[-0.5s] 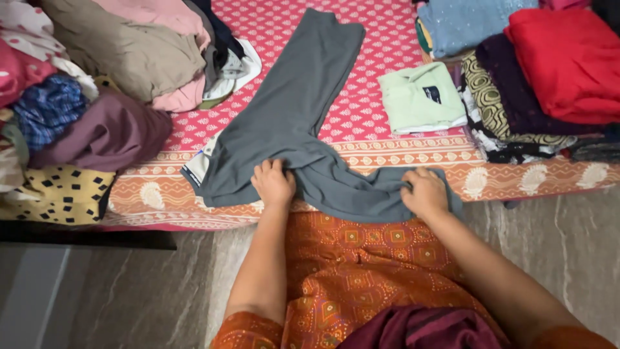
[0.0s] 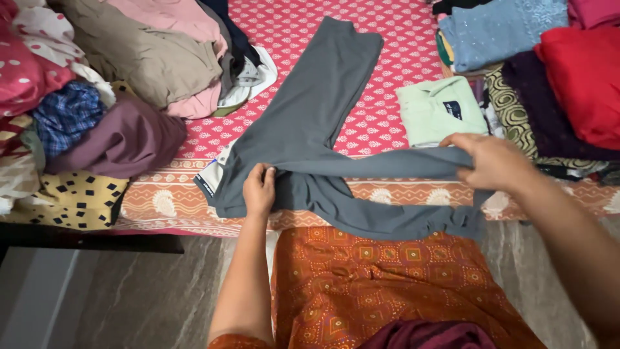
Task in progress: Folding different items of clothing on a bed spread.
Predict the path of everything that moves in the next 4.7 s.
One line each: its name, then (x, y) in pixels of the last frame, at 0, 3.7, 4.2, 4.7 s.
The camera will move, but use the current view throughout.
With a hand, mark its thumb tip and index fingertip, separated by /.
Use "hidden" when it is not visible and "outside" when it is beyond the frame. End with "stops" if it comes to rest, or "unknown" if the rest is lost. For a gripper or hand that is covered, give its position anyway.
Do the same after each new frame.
dark grey long-sleeved shirt: (305, 136) (305, 143) (309, 146) (288, 146)
left hand: (271, 168)/(269, 168) (342, 207)/(321, 181) (290, 189)/(285, 185) (266, 185)/(242, 185)

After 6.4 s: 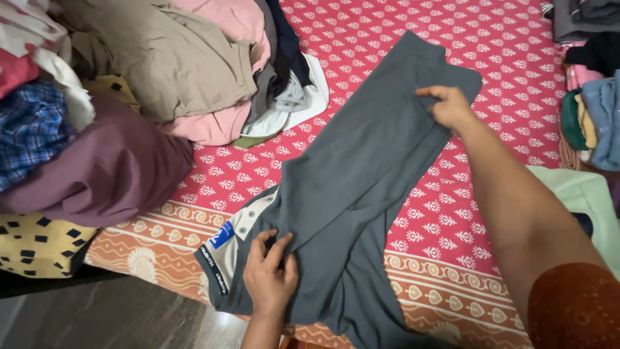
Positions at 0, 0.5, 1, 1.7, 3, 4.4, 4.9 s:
dark grey long-sleeved shirt: (349, 179) (346, 180) (351, 183) (357, 183) (342, 204) (330, 202) (332, 216)
left hand: (287, 254)/(288, 235) (290, 240)/(278, 223) (295, 232)/(294, 197) (297, 234)/(281, 195) (336, 341)/(343, 316) (315, 271)/(295, 262) (299, 265)/(300, 233)
right hand: (431, 108)/(418, 91) (408, 118)/(408, 94) (448, 104)/(480, 89) (433, 89)/(457, 71) outside/(492, 343) unknown

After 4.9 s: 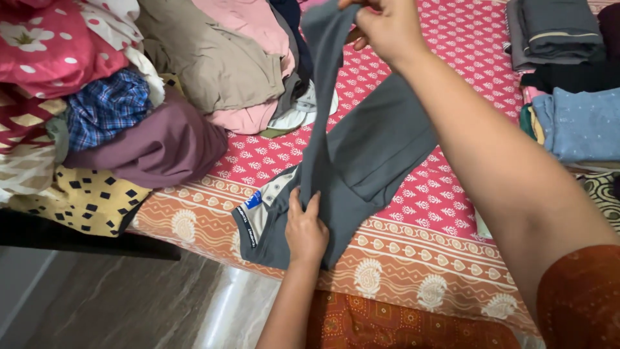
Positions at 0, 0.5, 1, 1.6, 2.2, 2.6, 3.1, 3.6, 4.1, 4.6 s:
dark grey long-sleeved shirt: (344, 170) (351, 160) (350, 160) (351, 159) (355, 149) (355, 155) (366, 153) (405, 142) (392, 129) (384, 159)
left hand: (313, 218)/(315, 190) (314, 220)/(320, 201) (312, 219)/(320, 211) (311, 218)/(320, 210) (315, 217)/(316, 204) (261, 221)/(225, 221) (271, 220)/(265, 208) (403, 85)/(379, 71) (340, 143)/(308, 140) (339, 185)/(336, 193)
right hand: (360, 14)/(349, 8) (405, 140)/(410, 133) (397, 118)/(414, 107) (412, 105)/(421, 97) (351, 184)/(351, 170) (327, 264)/(315, 213) (321, 253)/(295, 217) (437, 125)/(417, 125) (394, 176)/(422, 160) (415, 223)/(407, 200)

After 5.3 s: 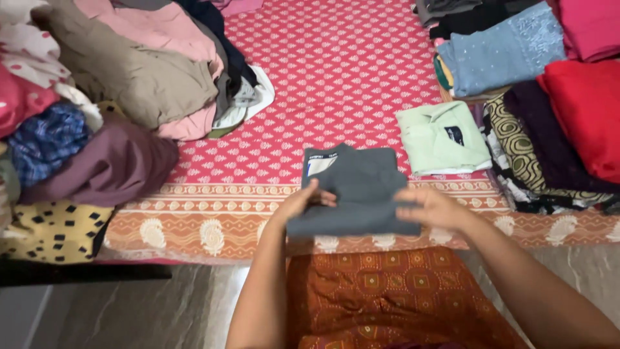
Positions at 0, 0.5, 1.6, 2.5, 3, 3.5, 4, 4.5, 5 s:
dark grey long-sleeved shirt: (354, 192) (348, 172) (352, 182) (442, 124) (448, 138) stops
beige t-shirt: (136, 73) (136, 73) (136, 73) (136, 73) (136, 73) (146, 67) (149, 64) (263, 162) outside
left hand: (319, 182)/(335, 197) (323, 173)/(315, 167) (333, 196)/(329, 200) (427, 141)/(399, 123) (339, 146)/(332, 133) (215, 115)/(200, 99) (203, 84)/(205, 87) (373, 201)/(376, 204) outside/(456, 338)
right hand: (397, 212)/(390, 200) (351, 161)/(352, 141) (365, 167)/(369, 176) (445, 141)/(454, 119) (419, 139)/(429, 120) (309, 181)/(313, 158) (306, 179)/(312, 154) (356, 184)/(344, 176) (454, 187)/(418, 168)

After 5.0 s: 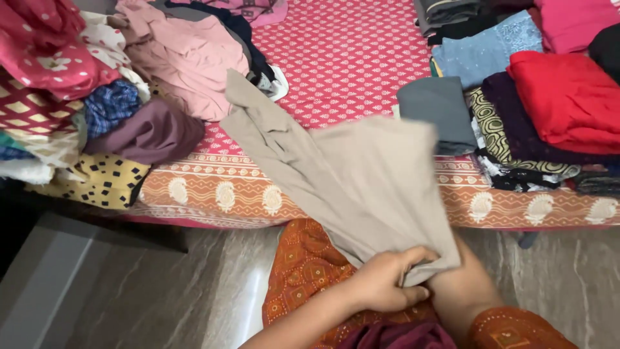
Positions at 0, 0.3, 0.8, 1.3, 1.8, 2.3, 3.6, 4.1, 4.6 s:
beige t-shirt: (358, 184) (440, 161) (366, 175) (361, 54) (288, 145) (295, 161) (259, 149) (298, 163) (293, 98)
left hand: (428, 295)/(436, 260) (439, 295)/(446, 252) (358, 265)/(357, 229) outside/(233, 5) (140, 101)/(145, 76) (241, 238)/(261, 220) (55, 309)/(78, 266) outside/(25, 48) (3, 108)/(26, 96)
right hand: (437, 150)/(409, 138) (517, 82)/(458, 65) (449, 88)/(448, 71) (541, 6)/outside (313, 264)/(302, 214) (328, 204)/(324, 193) unknown

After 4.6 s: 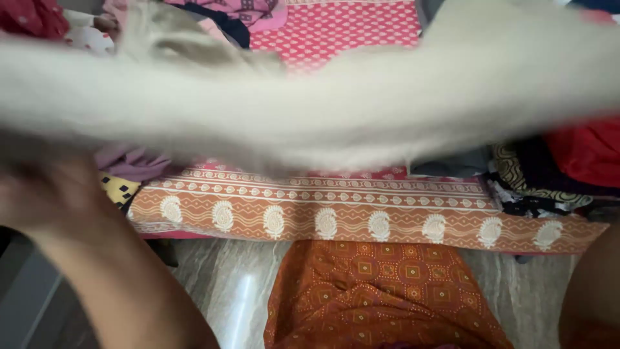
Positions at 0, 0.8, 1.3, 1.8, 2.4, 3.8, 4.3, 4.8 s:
dark grey long-sleeved shirt: (448, 163) (448, 163) (448, 163) (448, 163) (448, 163) (437, 116) (427, 109) (415, 12)
beige t-shirt: (310, 107) (342, 188) (339, 162) (341, 165) (313, 169) (287, 179) stops
left hand: outside/(22, 96) (256, 259)/(258, 262) (218, 182)/(224, 180) (236, 203)/(221, 206) (153, 198)/(138, 198) (340, 175)/(319, 164) (336, 176)/(315, 165) (314, 196)/(303, 187)
right hand: outside/(619, 123) (486, 186)/(484, 180) (460, 148)/(471, 141) (445, 173)/(447, 174) (450, 187)/(456, 175) (437, 147)/(435, 144) (442, 133)/(431, 137) outside

